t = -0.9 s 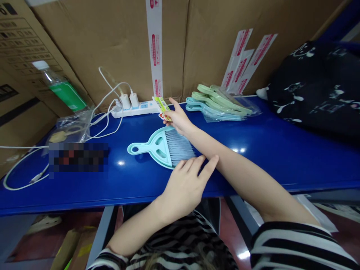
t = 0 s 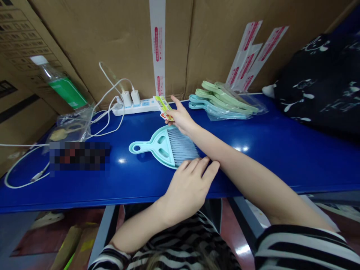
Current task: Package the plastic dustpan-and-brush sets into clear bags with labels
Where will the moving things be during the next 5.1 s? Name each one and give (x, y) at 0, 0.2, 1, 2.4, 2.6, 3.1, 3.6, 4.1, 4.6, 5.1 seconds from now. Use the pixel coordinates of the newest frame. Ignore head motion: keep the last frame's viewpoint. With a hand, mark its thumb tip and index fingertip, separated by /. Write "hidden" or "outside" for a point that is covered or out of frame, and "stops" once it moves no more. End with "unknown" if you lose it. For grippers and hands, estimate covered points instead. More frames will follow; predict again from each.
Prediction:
light blue dustpan-and-brush set: (169, 146) (169, 146) (169, 146) (169, 149) (168, 149) (168, 149) (168, 149) (170, 148) (172, 148) (185, 140)
yellow-green printed label card: (164, 109) (165, 112) (167, 105) (181, 147) (181, 148) (180, 148) (180, 149) (182, 148) (183, 148) (197, 140)
clear plastic bag: (71, 127) (71, 127) (71, 127) (71, 127) (71, 127) (71, 127) (71, 127) (70, 124) (108, 129) (124, 134)
left hand: (202, 175)/(217, 161) (203, 175)/(218, 162) (198, 176)/(228, 162) (149, 164)/(158, 154) (141, 162)/(152, 149) (140, 163)/(152, 149) (124, 162)/(133, 147) (87, 135)/(86, 140) (124, 144)/(124, 149) (128, 157)/(122, 163)
right hand: (164, 113)/(169, 98) (164, 116)/(168, 100) (169, 115)/(166, 100) (181, 147)/(174, 137) (180, 158)/(171, 143) (179, 155)/(171, 139) (177, 137)/(170, 129) (174, 124)/(169, 127) (177, 123)/(177, 131) (190, 115)/(191, 121)

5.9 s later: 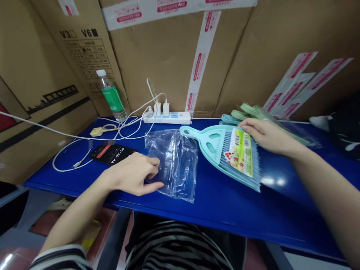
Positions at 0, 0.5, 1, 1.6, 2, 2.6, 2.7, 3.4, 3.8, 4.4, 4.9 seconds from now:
light blue dustpan-and-brush set: (223, 149) (226, 147) (218, 162) (202, 165) (205, 163) (199, 162) (197, 164) (199, 162) (201, 163) (199, 164) (196, 163)
yellow-green printed label card: (241, 151) (243, 150) (236, 165) (218, 168) (220, 167) (212, 167) (210, 167) (212, 165) (214, 166) (211, 167) (210, 167)
clear plastic bag: (172, 163) (173, 163) (169, 156) (173, 158) (177, 155) (174, 152) (176, 153) (183, 158) (184, 160) (186, 163) (187, 164)
left hand: (158, 182)/(147, 183) (172, 182)/(180, 175) (165, 167)/(169, 167) (173, 172)/(181, 168) (174, 173)/(181, 163) (171, 173)/(187, 162) (169, 170)/(187, 164) (164, 155)/(165, 140) (163, 158)/(171, 145) (158, 158)/(171, 148) (156, 155)/(168, 149)
right hand: (237, 128)/(238, 132) (240, 126)/(240, 132) (229, 137)/(231, 144) (219, 142)/(220, 148) (220, 142)/(222, 148) (216, 142)/(217, 148) (215, 142)/(217, 149) (217, 141)/(217, 147) (216, 141)/(218, 147) (211, 143)/(214, 149) (209, 140)/(210, 146)

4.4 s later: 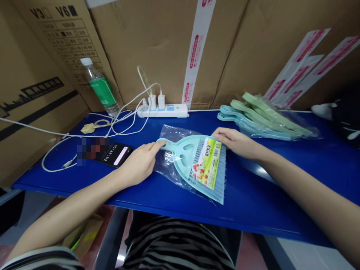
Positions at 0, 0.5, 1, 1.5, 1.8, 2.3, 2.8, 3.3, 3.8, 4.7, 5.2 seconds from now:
light blue dustpan-and-brush set: (196, 159) (193, 159) (194, 157) (194, 157) (197, 156) (196, 154) (194, 156) (190, 154) (178, 151) stops
yellow-green printed label card: (208, 162) (208, 162) (201, 156) (197, 155) (198, 160) (200, 158) (206, 160) (205, 157) (193, 153) (189, 153) (188, 151)
clear plastic bag: (181, 160) (182, 161) (182, 161) (182, 161) (182, 161) (182, 161) (182, 161) (182, 157) (189, 157) (192, 156) (191, 156)
left hand: (152, 155)/(166, 144) (149, 151)/(162, 144) (153, 149)/(162, 146) (153, 151)/(162, 147) (151, 155)/(163, 148) (152, 157)/(163, 150) (152, 156)/(162, 150) (148, 151)/(158, 146) (142, 147)/(146, 145) (144, 147)/(146, 147) (147, 147)/(147, 147)
right hand: (208, 137)/(212, 143) (207, 134)/(207, 140) (204, 145)/(203, 135) (205, 138)/(206, 134) (203, 147)/(203, 142) (203, 144)/(212, 137) (204, 147)/(198, 144) (208, 140)/(210, 133) (210, 141)/(213, 136) (204, 147)/(191, 145) (197, 152)/(192, 146)

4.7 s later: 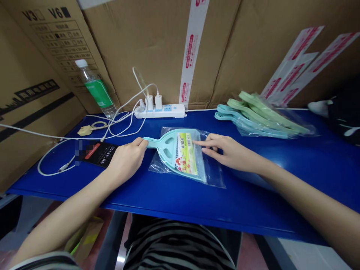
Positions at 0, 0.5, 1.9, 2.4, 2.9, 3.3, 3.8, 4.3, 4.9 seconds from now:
light blue dustpan-and-brush set: (177, 151) (177, 151) (181, 150) (182, 147) (183, 147) (184, 147) (185, 147) (187, 148) (188, 148)
left hand: (141, 149)/(143, 149) (144, 149)/(144, 149) (165, 171)/(170, 173) (154, 157)/(160, 159) (148, 157)/(165, 155) (153, 171)/(167, 176) (162, 176)/(161, 180) (168, 175)/(163, 174) (165, 163)/(160, 170)
right hand: (201, 148)/(188, 145) (194, 152)/(189, 146) (218, 147)/(204, 137) (215, 157)/(208, 147) (222, 168)/(215, 164) (216, 164)/(219, 167) (219, 167)/(227, 173) (210, 167)/(221, 173) (208, 166)/(217, 174)

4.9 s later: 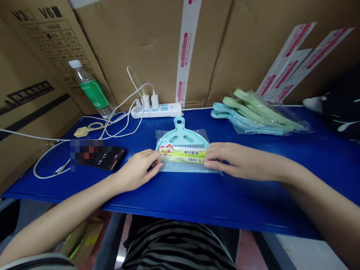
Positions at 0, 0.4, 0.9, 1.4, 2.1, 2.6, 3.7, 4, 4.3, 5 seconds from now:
left hand: (161, 163)/(156, 170) (161, 162)/(157, 167) (159, 161)/(164, 155) (159, 158)/(166, 160) (161, 158)/(156, 159) (163, 160)/(178, 157) (158, 156)/(165, 154) (152, 155)/(156, 155) (157, 155)/(153, 159) (154, 154)/(155, 158)
right hand: (203, 165)/(213, 173) (205, 162)/(210, 164) (211, 161)/(204, 155) (213, 160)/(205, 156) (211, 153)/(204, 156) (195, 157)/(181, 156) (213, 157)/(205, 161) (219, 155)/(208, 161) (212, 154)/(213, 159) (212, 156)/(216, 154)

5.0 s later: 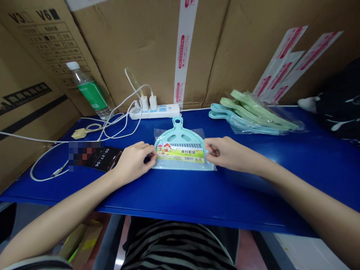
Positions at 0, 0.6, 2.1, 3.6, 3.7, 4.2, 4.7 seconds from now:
left hand: (153, 155)/(154, 159) (151, 156)/(154, 159) (163, 159)/(162, 161) (146, 154)/(158, 160) (145, 153)/(154, 160) (156, 155)/(151, 160) (153, 154)/(156, 153)
right hand: (210, 157)/(214, 154) (212, 167)/(220, 163) (196, 166)/(202, 169) (212, 163)/(198, 175) (215, 163)/(203, 176) (202, 162)/(215, 169) (211, 163)/(207, 161)

